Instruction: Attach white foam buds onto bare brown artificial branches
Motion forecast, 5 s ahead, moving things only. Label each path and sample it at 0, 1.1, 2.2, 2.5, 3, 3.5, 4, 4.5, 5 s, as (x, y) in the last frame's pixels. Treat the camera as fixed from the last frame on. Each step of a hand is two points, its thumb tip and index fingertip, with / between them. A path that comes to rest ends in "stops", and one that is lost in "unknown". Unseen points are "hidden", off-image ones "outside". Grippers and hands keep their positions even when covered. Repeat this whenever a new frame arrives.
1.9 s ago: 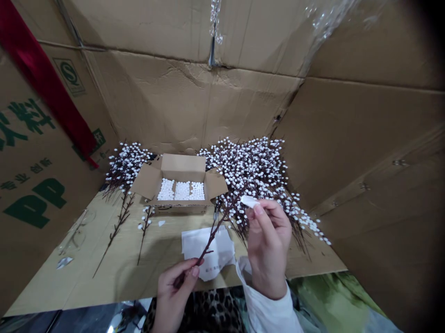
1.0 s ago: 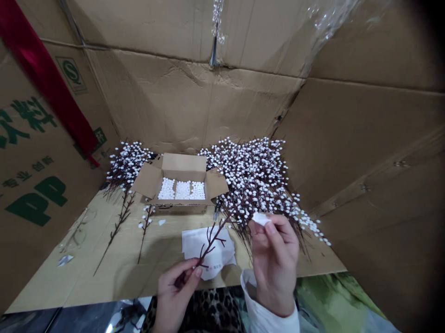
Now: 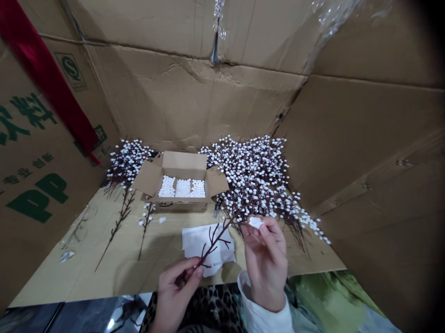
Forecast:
small folded white paper: (255, 222) (253, 239) (246, 246) (237, 251) (242, 252) (237, 252) (240, 253) (225, 253) (232, 252)
right hand: (262, 225)/(261, 227) (258, 238)/(257, 243) (251, 247)/(250, 250) (244, 251)/(241, 254) (250, 254)/(248, 258) (245, 254)/(244, 256) (248, 255)/(248, 258) (231, 254)/(231, 257) (237, 252)/(235, 254)

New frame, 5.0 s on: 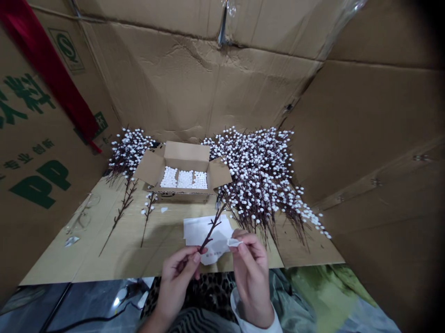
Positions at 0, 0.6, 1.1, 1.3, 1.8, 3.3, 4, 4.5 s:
brown artificial branch: (211, 229) (199, 205) (182, 204) (172, 205) (168, 204) (173, 192) (185, 198) (201, 208)
white foam bud: hidden hidden hidden hidden hidden (208, 177) (207, 227) (206, 233)
left hand: (199, 253)/(202, 251) (191, 241)/(195, 240) (180, 237)/(181, 239) (169, 238)/(169, 238) (164, 240)/(167, 240) (177, 222)/(179, 225) (187, 229)/(188, 233) (202, 237)/(200, 243)
right hand: (239, 242)/(237, 244) (223, 235)/(222, 233) (233, 147)/(225, 144) (192, 165)/(190, 163) (181, 185)/(180, 179) (198, 163)/(202, 173) (209, 228)/(209, 219) (209, 225)/(208, 234)

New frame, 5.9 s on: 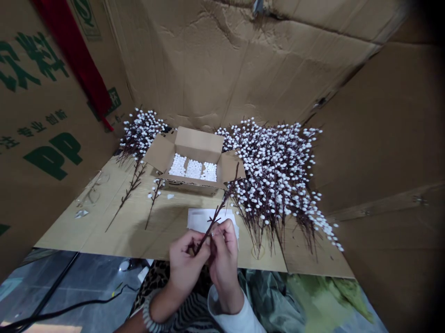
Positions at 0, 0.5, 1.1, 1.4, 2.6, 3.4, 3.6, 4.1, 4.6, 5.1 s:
brown artificial branch: (215, 217) (215, 217) (212, 210) (217, 214) (226, 232) (226, 234) (226, 235) (229, 237) (227, 236) (231, 238)
white foam bud: hidden hidden hidden (231, 232) (227, 243) stops
left hand: (208, 239)/(210, 245) (208, 240)/(211, 246) (209, 234)/(212, 228) (208, 233)/(212, 228) (213, 238)/(217, 234) (214, 241)/(218, 239) (214, 241)/(219, 240) (213, 244)/(219, 240) (213, 244)/(220, 240) (215, 245)/(222, 245)
right hand: (214, 227)/(218, 238) (214, 227)/(217, 239) (234, 219)/(227, 227) (237, 225)/(233, 237) (234, 234)/(232, 251) (232, 235)/(231, 246) (233, 236)/(232, 245) (232, 237)/(231, 246) (233, 236)/(230, 245) (233, 237)/(228, 243)

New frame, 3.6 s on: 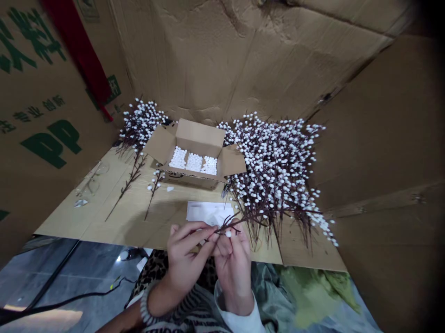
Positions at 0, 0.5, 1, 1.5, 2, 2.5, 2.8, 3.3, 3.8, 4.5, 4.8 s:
brown artificial branch: (225, 226) (228, 228) (226, 227) (229, 229) (221, 220) (207, 196) (204, 198) (209, 199) (220, 216) (215, 212) (220, 217)
white foam bud: (228, 234) (227, 234) (226, 234) (226, 234) (220, 229) (202, 224) (198, 226) (193, 223) (200, 231) (199, 231) (202, 236)
left hand: (213, 232)/(218, 230) (212, 234)/(218, 231) (212, 234)/(219, 231) (214, 236)/(221, 236) (212, 228)/(217, 225) (202, 221)/(204, 216) (191, 221)/(204, 220) (205, 221)/(205, 220) (206, 225)/(210, 223) (207, 225)/(209, 226) (208, 227)/(211, 229)
right hand: (232, 226)/(231, 236) (231, 228)/(229, 236) (232, 227)/(228, 236) (232, 228)/(226, 234) (239, 223)/(232, 235) (234, 218)/(233, 228) (233, 218)/(228, 226) (228, 220)/(228, 230) (224, 217)/(224, 229) (224, 217)/(220, 226) (223, 218)/(221, 228)

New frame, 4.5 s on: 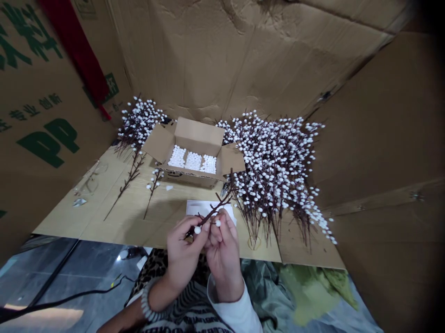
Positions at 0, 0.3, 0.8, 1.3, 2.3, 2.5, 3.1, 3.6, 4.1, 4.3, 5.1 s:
brown artificial branch: (213, 211) (219, 216) (218, 216) (216, 213) (217, 212) (206, 199) (215, 211) (242, 250) (240, 251) (236, 247) (246, 255)
white foam bud: (197, 229) (200, 234) (198, 235) (198, 234) (200, 232) (193, 225) (202, 246) hidden hidden hidden (206, 259)
white foam bud: (218, 223) (218, 225) (216, 226) (215, 226) (217, 226) (210, 220) (213, 240) (223, 276) (217, 277) (217, 274) (224, 274)
white foam bud: hidden hidden hidden hidden hidden hidden hidden (216, 228) (216, 236) (217, 237) (220, 241)
left hand: (206, 224)/(208, 225) (207, 226)/(210, 228) (206, 227)/(208, 229) (206, 226)/(208, 228) (210, 226)/(211, 228) (207, 222)/(208, 222) (206, 228)/(212, 243) (223, 250)/(210, 278) (223, 245)/(208, 272) (222, 244)/(209, 269) (222, 247)/(214, 276)
right hand: (222, 215)/(219, 224) (221, 217)/(220, 226) (221, 220)/(220, 231) (220, 218)/(219, 230) (228, 219)/(220, 227) (226, 215)/(225, 218) (224, 214)/(222, 223) (218, 225)/(216, 226) (217, 237)/(217, 235) (219, 237)/(219, 236) (221, 240)/(220, 239)

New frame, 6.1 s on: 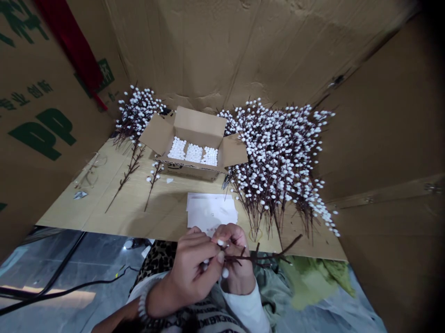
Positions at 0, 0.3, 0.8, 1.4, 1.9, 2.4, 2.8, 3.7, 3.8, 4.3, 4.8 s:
brown artificial branch: (252, 258) (252, 259) (251, 255) (249, 253) (246, 252) (244, 239) (243, 238) (241, 243) (242, 244) (246, 242) (247, 243)
white foam bud: (206, 262) (203, 264) (202, 265) (202, 264) (200, 264) hidden hidden (196, 244) (197, 244) (201, 244) (201, 245)
white foam bud: (225, 273) (223, 274) (223, 267) (222, 265) (221, 266) (218, 252) (218, 250) (212, 258) (213, 258) (218, 256) (217, 257)
white foam bud: (220, 242) (221, 245) (220, 241) (219, 242) (217, 242) (210, 227) (210, 227) (210, 228) (212, 228) (216, 229) (216, 231)
left hand: (220, 252)/(216, 275) (219, 251)/(214, 276) (217, 250)/(215, 271) (215, 250)/(213, 271) (215, 247)/(213, 271) (212, 237)/(213, 252) (212, 236)/(216, 246) (211, 234)/(206, 257) (212, 235)/(207, 257) (218, 236)/(218, 256) (218, 236)/(214, 258)
right hand: (222, 243)/(223, 241) (222, 243)/(223, 242) (215, 241)/(222, 241) (215, 243)/(221, 245) (214, 245)/(220, 243) (226, 219)/(223, 199) (221, 216)/(222, 200) (226, 215)/(219, 223) (226, 213)/(221, 226) (229, 215)/(227, 229) (226, 219)/(228, 232)

